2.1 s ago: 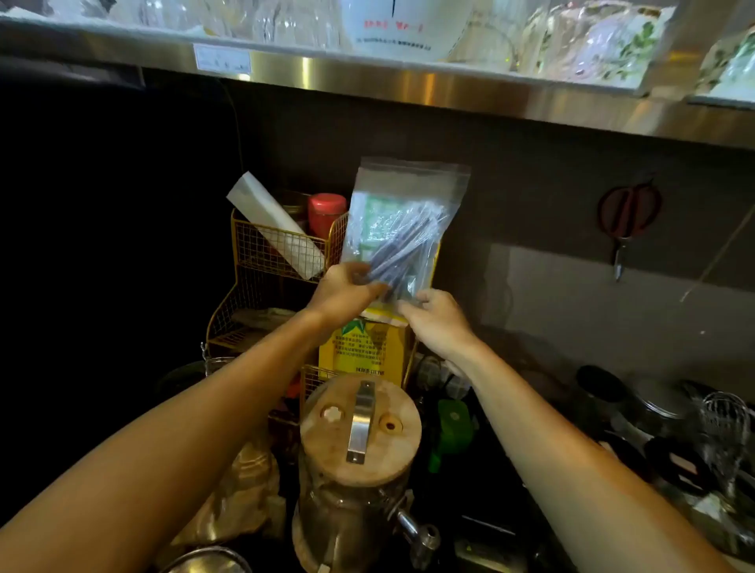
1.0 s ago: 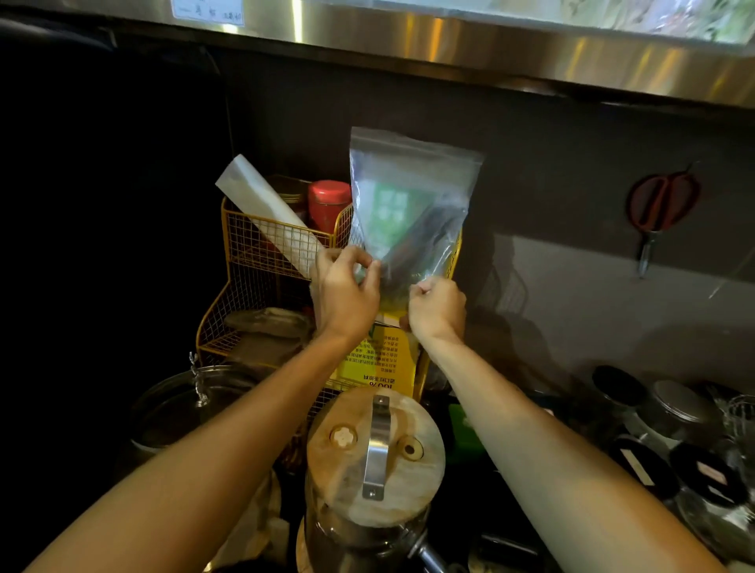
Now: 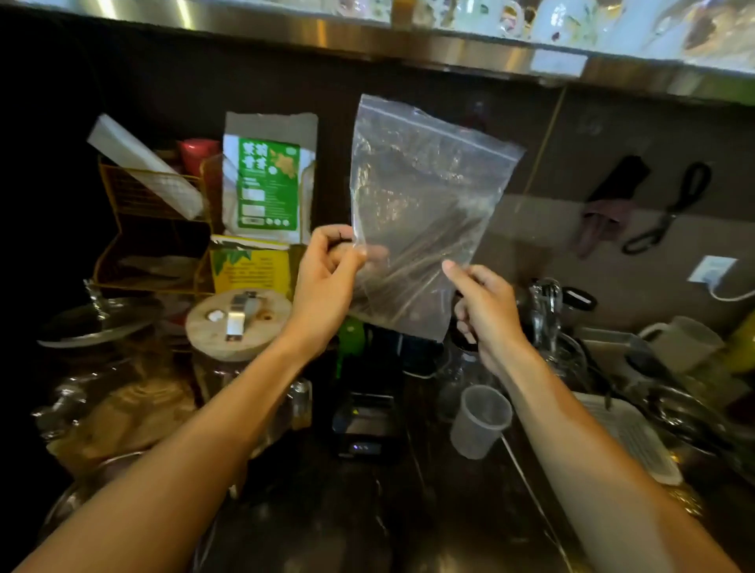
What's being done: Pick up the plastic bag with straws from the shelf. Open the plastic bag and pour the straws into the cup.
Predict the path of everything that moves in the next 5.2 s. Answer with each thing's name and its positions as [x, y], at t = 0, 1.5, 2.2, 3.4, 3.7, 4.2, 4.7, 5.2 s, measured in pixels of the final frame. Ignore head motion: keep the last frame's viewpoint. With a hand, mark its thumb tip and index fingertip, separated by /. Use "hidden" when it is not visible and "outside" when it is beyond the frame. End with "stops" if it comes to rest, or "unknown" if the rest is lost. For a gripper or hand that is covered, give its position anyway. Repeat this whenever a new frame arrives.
clear plastic zip bag: [419, 219] [490, 499] [496, 510] [497, 487] [495, 479] [497, 472] [497, 472] [495, 460]
bunch of wrapped brown straws: [419, 260] [497, 531] [498, 533] [499, 502] [494, 495] [499, 489] [503, 480] [501, 474]
left hand: [365, 255]/[364, 242] [468, 497]/[458, 466] [477, 460]/[484, 449] [495, 449]/[495, 455] [476, 433]/[479, 438] [481, 429]/[485, 433] [466, 419]/[469, 422] [459, 404]/[460, 404]
right hand: [449, 271]/[450, 289] [532, 499]/[527, 490] [507, 449]/[502, 455] [515, 460]/[517, 472] [510, 478]/[513, 496] [526, 447]/[527, 475] [537, 473]/[550, 461] [552, 466]/[556, 490]

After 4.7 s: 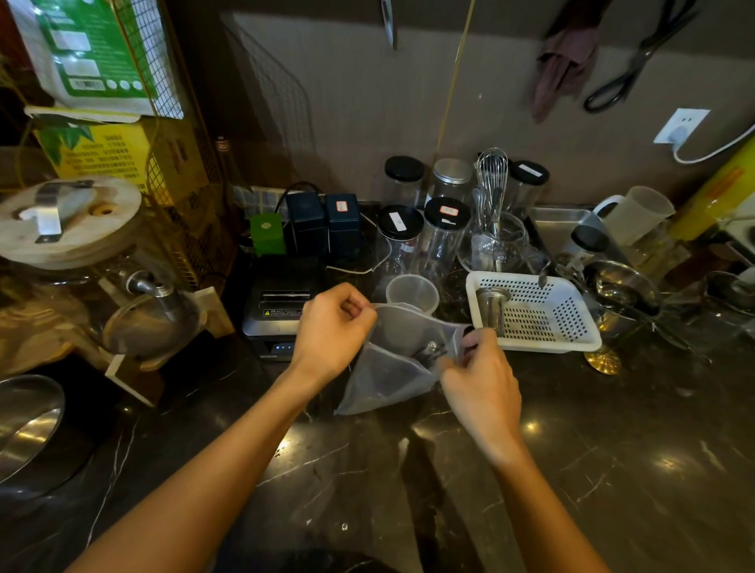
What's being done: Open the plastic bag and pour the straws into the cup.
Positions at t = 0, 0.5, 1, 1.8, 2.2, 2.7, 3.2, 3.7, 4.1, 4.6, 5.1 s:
clear plastic zip bag: [398, 360] [397, 349] [419, 366] [452, 338] [461, 309] [472, 318] [482, 267] [469, 239] [468, 238] [462, 227] [449, 215]
bunch of wrapped brown straws: [403, 367] [403, 363] [420, 390] [452, 370] [465, 339] [487, 339] [508, 289] [494, 258] [488, 257] [482, 250] [460, 243]
left hand: [367, 311]/[369, 314] [361, 296]/[362, 296] [423, 339]/[411, 291] [442, 316]/[446, 309] [439, 278]/[441, 272] [416, 233]/[426, 249] [405, 231]/[410, 235] [382, 231]/[395, 237] [383, 245]/[395, 256] [380, 259]/[393, 273] [380, 266]/[393, 283]
right hand: [440, 357]/[455, 344] [457, 349]/[458, 372] [468, 316]/[457, 344] [463, 406]/[461, 396] [470, 382]/[460, 378] [525, 360]/[512, 349] [549, 302]/[544, 296] [550, 233]/[536, 237] [550, 216]/[535, 241] [535, 186]/[522, 213] [512, 152]/[507, 181]

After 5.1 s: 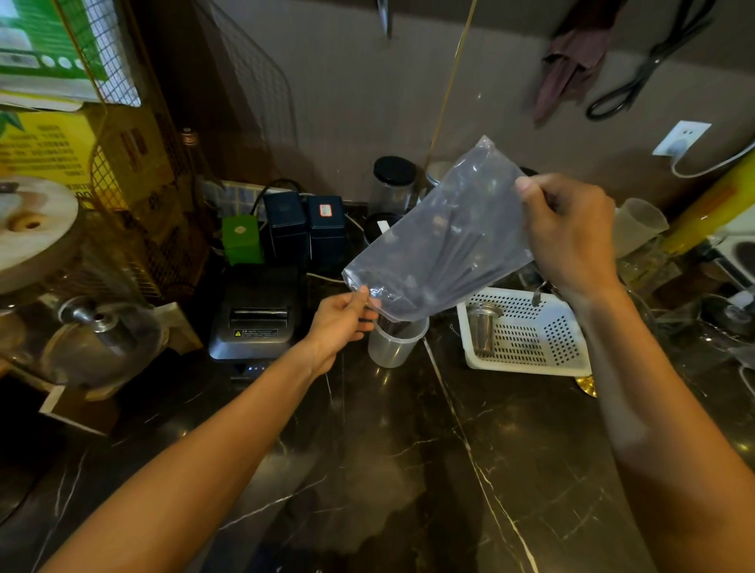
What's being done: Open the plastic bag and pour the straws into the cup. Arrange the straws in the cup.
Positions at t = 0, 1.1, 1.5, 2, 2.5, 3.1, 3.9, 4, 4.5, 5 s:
clear plastic zip bag: [446, 239] [473, 196] [475, 203] [465, 210] [442, 203] [454, 192] [550, 312] [545, 334] [533, 441] [524, 445]
bunch of wrapped brown straws: [454, 262] [403, 303] [400, 312] stops
left hand: [366, 288]/[381, 305] [364, 253]/[383, 271] [360, 251]/[379, 267] [356, 259]/[374, 274] [355, 274]/[373, 292] [355, 258]/[375, 275] [421, 268]/[429, 280] [426, 287]/[431, 296] [458, 382]/[458, 370] [463, 399]/[456, 393]
right hand: [522, 177]/[513, 206] [590, 113]/[564, 149] [585, 127]/[560, 161] [564, 135]/[548, 167] [520, 123]/[513, 151] [551, 98]/[537, 123] [693, 258]/[666, 289] [677, 303]/[652, 328] [619, 438]/[610, 449] [603, 443]/[595, 459]

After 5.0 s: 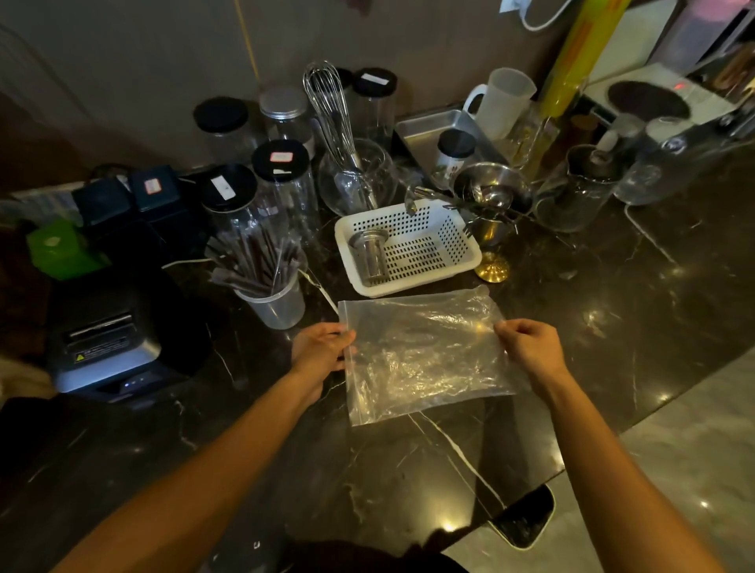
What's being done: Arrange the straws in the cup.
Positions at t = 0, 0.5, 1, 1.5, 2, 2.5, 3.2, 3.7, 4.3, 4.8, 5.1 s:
clear plastic zip bag: [427, 353] [437, 347] [428, 343] [439, 343] stops
bunch of wrapped brown straws: [260, 262] [260, 262] [260, 262] [260, 262] [246, 279] [234, 358] [227, 357] [216, 359] [232, 359] stops
translucent plastic cup: [275, 299] [275, 299] [275, 299] [276, 303] [261, 331] [251, 404] [247, 396] stops
left hand: [354, 334]/[350, 330] [365, 332]/[367, 331] [345, 323]/[343, 327] [254, 291]/[243, 300] [241, 315]/[239, 307] [223, 392]/[220, 387] [216, 374]/[214, 369] [204, 343]/[213, 340] [217, 356]/[223, 347] [212, 366]/[212, 324] [212, 356]/[188, 304]
right hand: [498, 324]/[496, 340] [504, 321]/[501, 334] [490, 315]/[503, 309] [320, 310]/[320, 302] [266, 320]/[263, 302] [263, 388]/[261, 367] [235, 368]/[236, 344] [223, 343]/[208, 349] [250, 347]/[242, 347] [237, 336]/[229, 319] [251, 335]/[239, 312]

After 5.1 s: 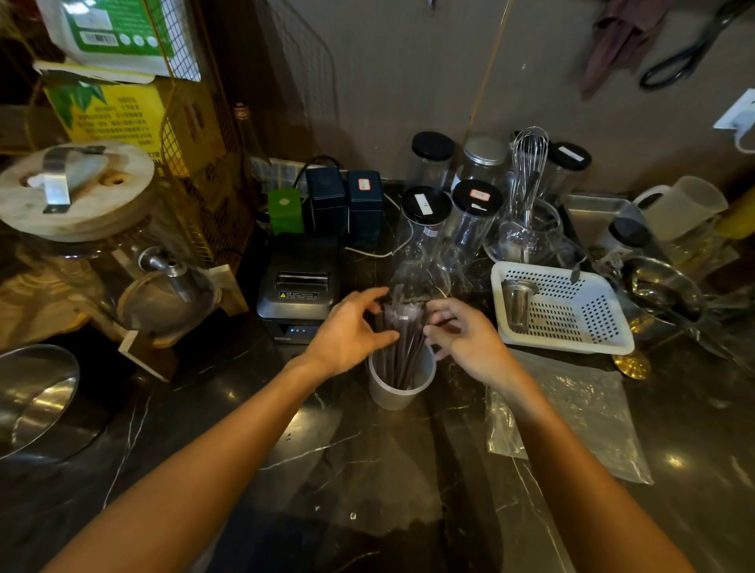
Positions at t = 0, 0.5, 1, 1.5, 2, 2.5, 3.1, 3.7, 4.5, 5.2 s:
left hand: [393, 336]/[387, 287] [404, 320]/[409, 311] [399, 329]/[405, 290] [385, 330]/[382, 314] [377, 314]/[380, 318] [399, 348]/[418, 314] [406, 335]/[405, 341] [387, 336]/[382, 333] [391, 336]/[392, 336] [383, 346]/[382, 334]
right hand: [426, 332]/[422, 310] [406, 336]/[406, 324] [412, 334]/[412, 316] [400, 368]/[400, 351] [400, 333]/[398, 347] [472, 271]/[458, 280] [408, 347]/[407, 347] [412, 349]/[425, 349] [415, 334]/[414, 330] [424, 353]/[421, 353]

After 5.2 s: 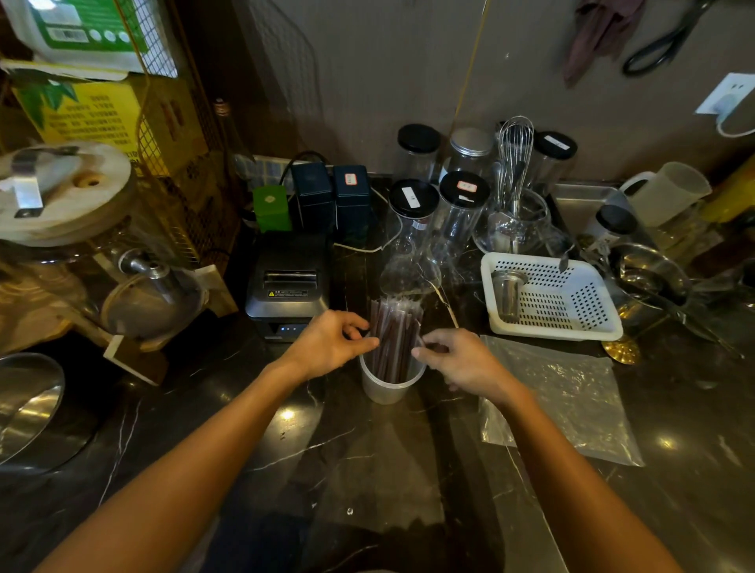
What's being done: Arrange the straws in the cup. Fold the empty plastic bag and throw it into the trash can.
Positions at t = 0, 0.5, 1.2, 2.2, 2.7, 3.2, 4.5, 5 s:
clear plastic zip bag: [559, 399] [559, 399] [559, 399] [559, 399] [559, 399] [568, 407] [453, 373] [424, 396]
bunch of wrapped brown straws: [394, 339] [402, 322] [422, 254] stops
translucent plastic cup: [390, 373] [397, 356] [419, 292] [421, 282] stops
left hand: [374, 341]/[373, 329] [379, 315]/[377, 318] [397, 264]/[397, 255] [483, 350]/[470, 346] [517, 398]/[512, 405] [525, 406]/[511, 395] [401, 321]/[410, 326] [374, 328]/[384, 337]
right hand: [416, 347]/[413, 346] [428, 321]/[425, 330] [452, 270]/[444, 268] [512, 345]/[506, 352] [551, 436]/[542, 423] [547, 465]/[534, 441] [503, 347]/[489, 352] [480, 373]/[469, 384]

